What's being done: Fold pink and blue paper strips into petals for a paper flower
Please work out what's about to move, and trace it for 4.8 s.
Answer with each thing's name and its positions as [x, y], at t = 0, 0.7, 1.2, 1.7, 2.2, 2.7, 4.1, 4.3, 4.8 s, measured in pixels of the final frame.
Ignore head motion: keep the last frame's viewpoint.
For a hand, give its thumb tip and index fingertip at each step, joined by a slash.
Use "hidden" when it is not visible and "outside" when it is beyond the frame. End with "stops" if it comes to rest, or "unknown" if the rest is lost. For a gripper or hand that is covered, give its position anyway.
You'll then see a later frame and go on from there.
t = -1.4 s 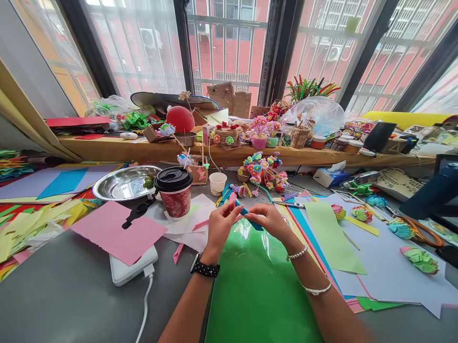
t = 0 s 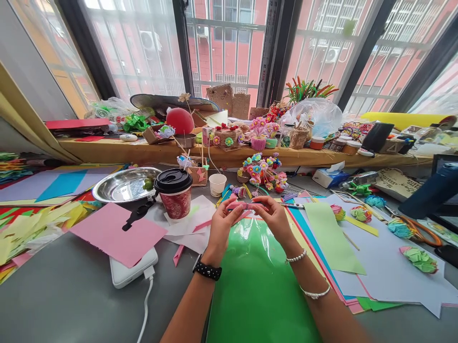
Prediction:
folded pink and blue paper bundle: [245, 206] [241, 208] [241, 208] [245, 205] [246, 208] [247, 200] [253, 210] [251, 207] [252, 215]
left hand: [242, 207]/[237, 198] [239, 205]/[238, 205] [238, 204]/[239, 201] [238, 203]/[239, 202] [241, 206]/[239, 206] [243, 207]/[243, 204] [252, 220]/[256, 219] [252, 217]/[253, 214] [256, 217]/[255, 222]
right hand: [254, 206]/[253, 201] [249, 212]/[243, 208] [250, 212]/[244, 208] [251, 208]/[251, 204] [254, 208]/[253, 207] [257, 207]/[264, 195] [255, 209]/[254, 216] [257, 209]/[255, 214] [255, 204]/[255, 209]

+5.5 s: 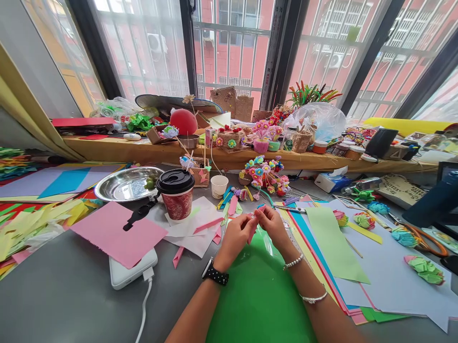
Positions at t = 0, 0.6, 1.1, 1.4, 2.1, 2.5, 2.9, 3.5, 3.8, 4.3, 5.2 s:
folded pink and blue paper bundle: [255, 216] [255, 216] [255, 216] [255, 215] [248, 209] [246, 209] [246, 211] [244, 211] stops
left hand: [256, 218]/[256, 229] [257, 217]/[257, 227] [256, 216]/[254, 228] [255, 216]/[254, 228] [244, 209]/[237, 203] [240, 209]/[236, 207] [243, 210]/[240, 210] [242, 211]/[237, 206] [245, 213]/[239, 209] [247, 213]/[234, 208] [245, 212]/[233, 206]
right hand: [255, 211]/[258, 218] [256, 210]/[258, 218] [256, 210]/[259, 218] [256, 210]/[259, 217] [256, 212]/[253, 208] [251, 213]/[252, 206] [253, 212]/[251, 211] stops

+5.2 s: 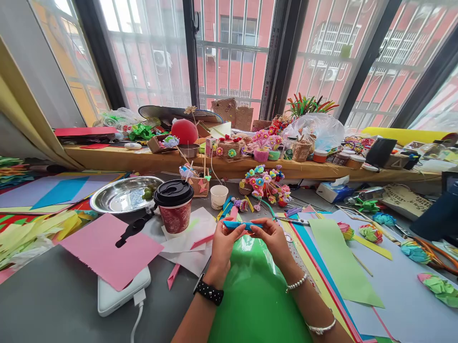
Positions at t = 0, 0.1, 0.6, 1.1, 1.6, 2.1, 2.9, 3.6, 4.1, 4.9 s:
left hand: [246, 225]/[234, 219] [246, 225]/[233, 219] [245, 225]/[234, 221] [240, 224]/[230, 221] [244, 223]/[231, 219] [245, 225]/[231, 220] [245, 224]/[243, 223] [247, 227]/[243, 219] [249, 228]/[245, 220] [247, 227]/[245, 212]
right hand: [253, 228]/[252, 223] [252, 228]/[252, 223] [252, 227]/[253, 223] [249, 230]/[248, 228] [247, 230]/[244, 231] [248, 230]/[245, 233] [247, 229]/[243, 233] [249, 229]/[244, 231] [252, 226]/[248, 228] [258, 226]/[257, 220]

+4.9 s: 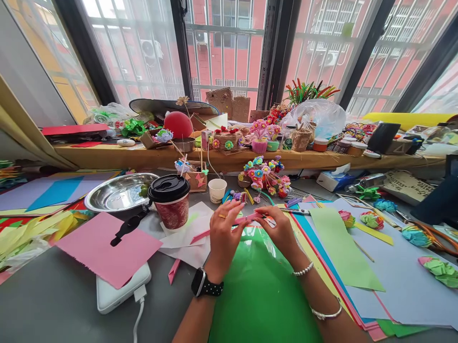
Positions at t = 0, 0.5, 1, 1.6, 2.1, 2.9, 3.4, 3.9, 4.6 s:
folded pink and blue paper bundle: [247, 219] [248, 222] [252, 222] [253, 225] [252, 230] [250, 221] [248, 230] [250, 235] [253, 235]
left hand: [246, 220]/[244, 205] [253, 221]/[247, 218] [257, 225]/[249, 218] [258, 228]/[251, 222] [256, 229]/[251, 223] [254, 225]/[252, 219] [254, 227]/[251, 223] [254, 228]/[250, 224] [253, 231]/[250, 226]
right hand: [257, 219]/[256, 212] [257, 217]/[257, 211] [255, 221]/[257, 218] [255, 225]/[258, 222] [256, 222]/[260, 223] [257, 222]/[258, 221] [255, 224]/[258, 223] [254, 226]/[255, 227] [253, 228]/[254, 227]

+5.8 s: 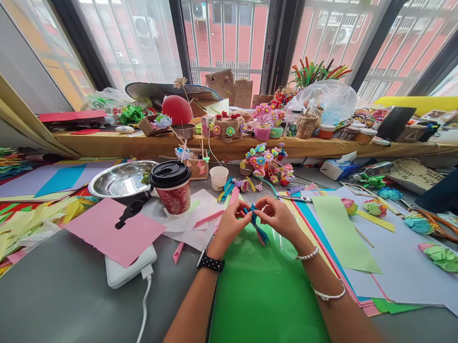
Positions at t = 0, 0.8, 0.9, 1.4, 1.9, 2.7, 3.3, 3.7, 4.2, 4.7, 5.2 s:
folded pink and blue paper bundle: [255, 219] [254, 216] [255, 216] [259, 213] [262, 210] [263, 211] [262, 203] stops
left hand: [254, 212]/[251, 210] [252, 215]/[251, 210] [251, 214]/[251, 210] [253, 204]/[256, 203] [257, 198]/[260, 199] [256, 204]/[258, 203] [260, 201]/[260, 188] [265, 206]/[266, 203] [266, 205]/[268, 208] stops
right hand: [254, 212]/[256, 210] [256, 213]/[253, 210] [256, 213]/[253, 210] [260, 206]/[259, 203] [262, 203]/[261, 199] [263, 206]/[259, 202] [269, 200]/[263, 197] [269, 200]/[263, 192] [269, 201]/[263, 198] stops

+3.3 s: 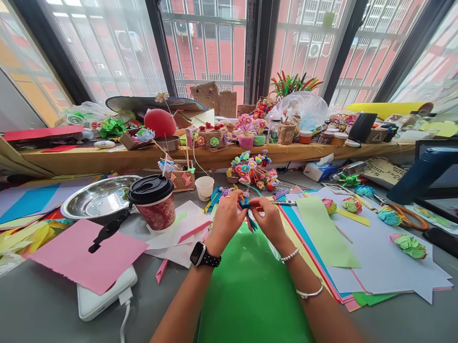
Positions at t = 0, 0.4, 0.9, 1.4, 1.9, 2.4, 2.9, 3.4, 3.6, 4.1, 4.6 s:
left hand: [245, 209]/[244, 196] [250, 213]/[252, 210] [251, 213]/[254, 215] [250, 215]/[253, 217] [250, 216]/[252, 215] [250, 217]/[251, 218] [250, 216]/[249, 213] [250, 211]/[245, 209] [252, 209]/[245, 209] [234, 199]/[238, 196] [240, 206]/[241, 204]

